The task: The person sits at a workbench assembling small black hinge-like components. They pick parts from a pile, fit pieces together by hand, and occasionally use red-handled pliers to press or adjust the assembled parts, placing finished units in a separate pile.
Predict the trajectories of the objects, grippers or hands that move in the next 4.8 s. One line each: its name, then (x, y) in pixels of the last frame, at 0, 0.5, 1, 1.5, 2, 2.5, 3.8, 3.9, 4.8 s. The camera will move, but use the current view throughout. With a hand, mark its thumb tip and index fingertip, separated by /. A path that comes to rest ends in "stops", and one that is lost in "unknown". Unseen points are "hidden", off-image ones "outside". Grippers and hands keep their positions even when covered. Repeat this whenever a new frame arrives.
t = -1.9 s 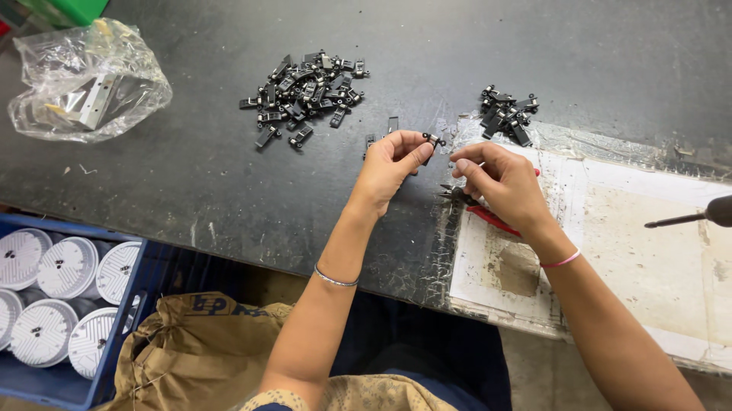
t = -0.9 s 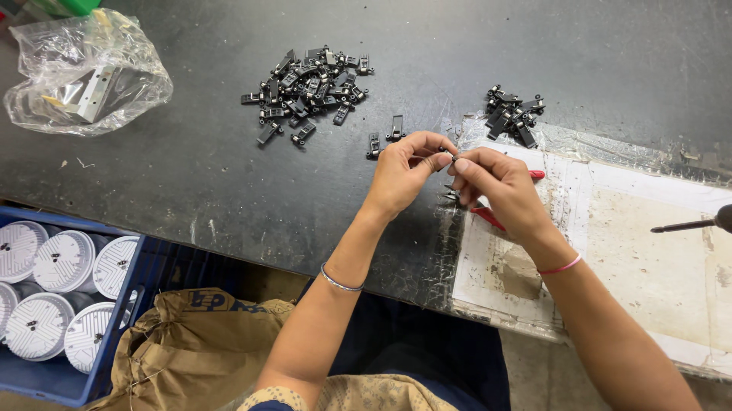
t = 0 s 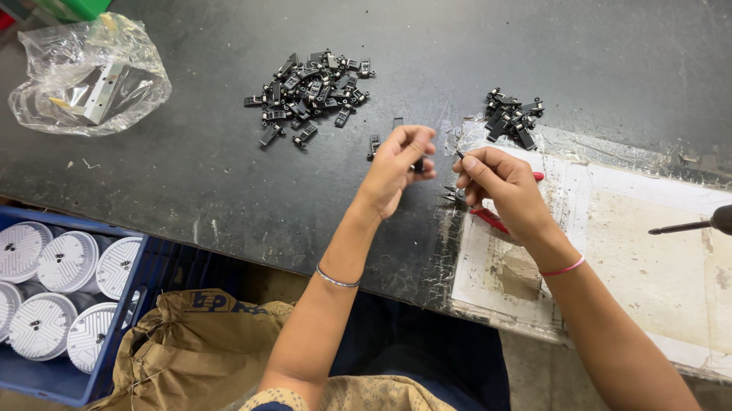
red-handled pliers: (480, 209) (480, 209) (478, 196) (484, 159) (456, 169) (457, 172) (459, 177) (457, 181) (477, 209)
small black hinge: (419, 163) (406, 151) (404, 150) (398, 152) (398, 154) (401, 155) (402, 157) (402, 156) (427, 168)
left hand: (426, 138)/(433, 136) (433, 143)/(434, 141) (429, 140)/(433, 136) (424, 144)/(425, 139) (425, 147)/(427, 143) (427, 150)/(430, 147) (427, 154)/(431, 150) (429, 154)/(432, 151) (451, 164)/(456, 168)
right hand: (470, 161)/(459, 170) (465, 183)/(470, 163) (480, 215)/(483, 180) (466, 164)/(487, 146) (441, 179)/(449, 144) (438, 184)/(449, 150) (447, 181)/(454, 157) (444, 183)/(451, 160) (466, 170)/(462, 155)

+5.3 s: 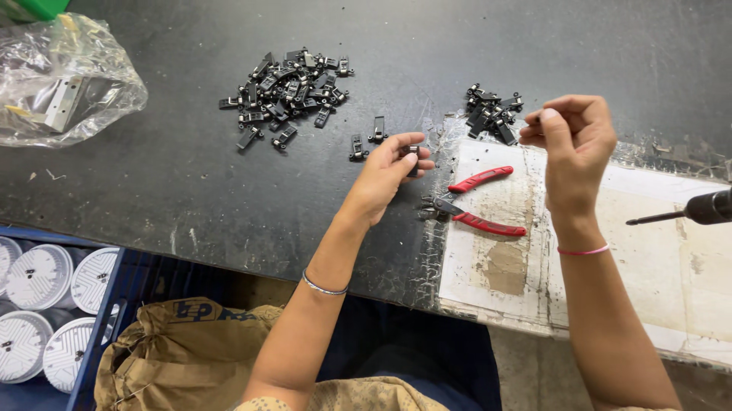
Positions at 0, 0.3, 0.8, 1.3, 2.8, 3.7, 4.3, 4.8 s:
small black hinge: (411, 159) (416, 157) (431, 164) (435, 168) (430, 171) (498, 134) hidden hidden
small black hinge: (377, 130) (377, 130) (377, 130) (377, 130) (377, 130) (377, 130) (374, 151) (416, 158)
left hand: (416, 154)/(423, 137) (416, 155)/(425, 141) (426, 156)/(435, 148) (429, 161)/(438, 153) (430, 160)/(430, 155) (354, 131)/(355, 110) (375, 152)/(381, 147) (410, 145)/(418, 128)
right hand: (552, 107)/(551, 104) (524, 114)/(517, 108) (453, 158)/(451, 146) (451, 160)/(458, 150) (445, 169)/(446, 165) (500, 129)/(498, 122) (467, 154)/(465, 146) (450, 161)/(446, 151)

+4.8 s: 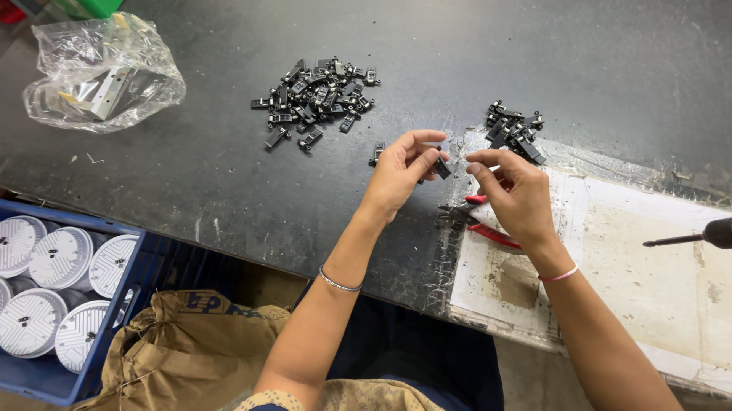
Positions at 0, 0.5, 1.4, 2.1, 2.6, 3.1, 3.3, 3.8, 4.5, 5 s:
small black hinge: (439, 164) (451, 175) (453, 172) (457, 164) (457, 169) (450, 174) (454, 171) (418, 158) (408, 160) (393, 156)
left hand: (435, 151)/(443, 135) (452, 174)/(456, 134) (457, 174)/(456, 160) (458, 168)/(462, 157) (456, 170)/(462, 162) (455, 167)/(460, 161) (454, 168)/(459, 162) (421, 136)/(427, 137) (436, 149)/(440, 151) (419, 140)/(423, 135)
right hand: (472, 168)/(469, 159) (465, 172)/(464, 164) (476, 164)/(469, 164) (471, 171)/(469, 165) (468, 179)/(469, 178) (468, 178)/(470, 177) (467, 170)/(461, 181) (484, 161)/(476, 171) (463, 184)/(464, 177) (478, 243)/(469, 194)

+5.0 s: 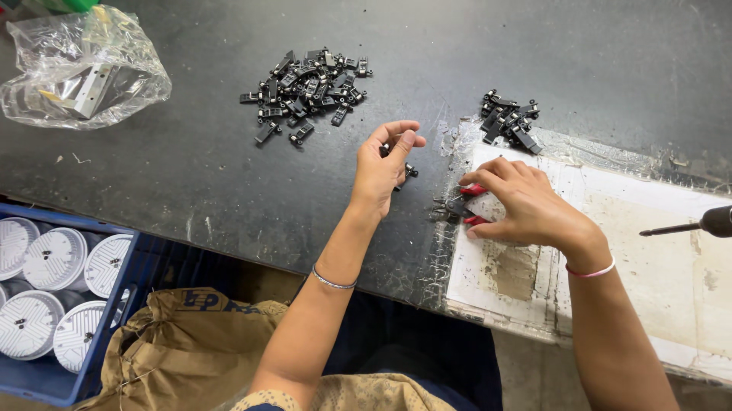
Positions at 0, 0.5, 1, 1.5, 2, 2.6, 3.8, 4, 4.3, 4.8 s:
red-handled pliers: (471, 210) (471, 209) (470, 177) (478, 161) (458, 169) (452, 172) (452, 176) (453, 177) (452, 178) (455, 188)
small black hinge: (385, 150) (402, 161) (384, 150) (380, 150) (388, 154) (390, 156) (391, 157) (391, 158) (384, 155) (392, 155)
left hand: (411, 133)/(415, 127) (418, 157)/(425, 156) (406, 137)/(413, 129) (406, 135)/(410, 128) (417, 143)/(422, 139) (417, 147)/(422, 144) (418, 150)/(423, 147) (419, 150)/(422, 147) (412, 143)/(418, 141) (424, 149)/(426, 137)
right hand: (473, 237)/(463, 187) (480, 233)/(468, 187) (474, 189)/(470, 169) (483, 172)/(480, 153) (438, 180)/(458, 144) (432, 184)/(453, 145) (433, 185)/(451, 157) (434, 184)/(451, 156) (431, 186)/(450, 158) (442, 213)/(453, 172)

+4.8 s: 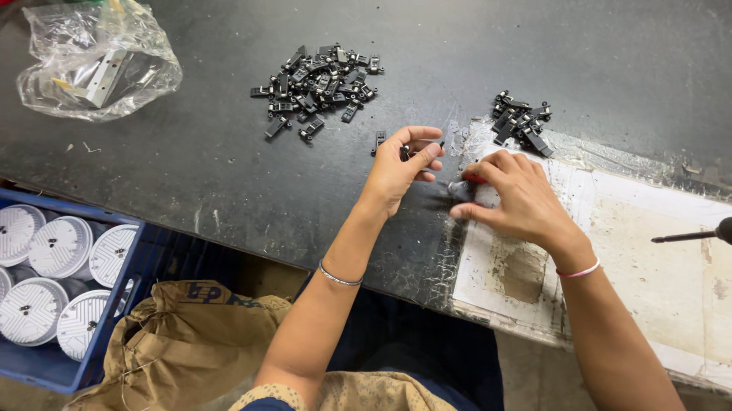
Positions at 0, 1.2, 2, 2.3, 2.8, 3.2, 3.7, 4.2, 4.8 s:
red-handled pliers: (469, 187) (475, 201) stops
small black hinge: (405, 153) (447, 164) (460, 172) (461, 174) (461, 178) (458, 168) (460, 170) (460, 174) (539, 140)
left hand: (437, 147)/(439, 136) (446, 156)/(446, 131) (457, 163)/(463, 156) (458, 165)/(463, 158) (462, 169)/(464, 162) (457, 161)/(458, 151) (461, 168)/(458, 155) (463, 166)/(451, 136) (369, 119)/(365, 105)
right hand: (454, 212)/(466, 172) (485, 159)/(478, 150) (479, 162)/(484, 153) (478, 163)/(490, 152) (476, 170)/(493, 166) (484, 160)/(483, 154) (479, 167)/(476, 168) (480, 166)/(472, 172) (554, 129)/(538, 128)

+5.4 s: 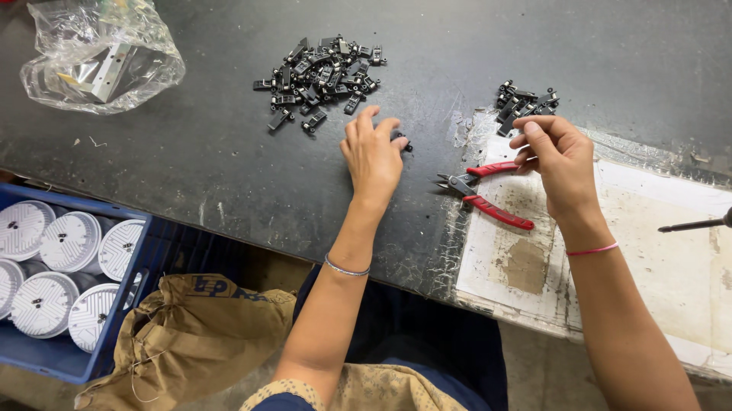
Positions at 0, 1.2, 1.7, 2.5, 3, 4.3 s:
red-handled pliers: (478, 190) (478, 190) (478, 190) (478, 190) (480, 182) (468, 158)
small black hinge: (399, 140) (457, 161) (459, 160) (418, 143) (405, 140) (408, 146)
left hand: (403, 140)/(396, 125) (459, 154)/(462, 147) (454, 145)/(456, 141) (445, 135)/(447, 134) (432, 126)/(433, 119) (439, 136)/(443, 135)
right hand: (531, 125)/(517, 124) (473, 157)/(470, 161) (476, 156)/(475, 161) (479, 164)/(481, 155) (480, 201)/(484, 171) (451, 171)/(462, 127)

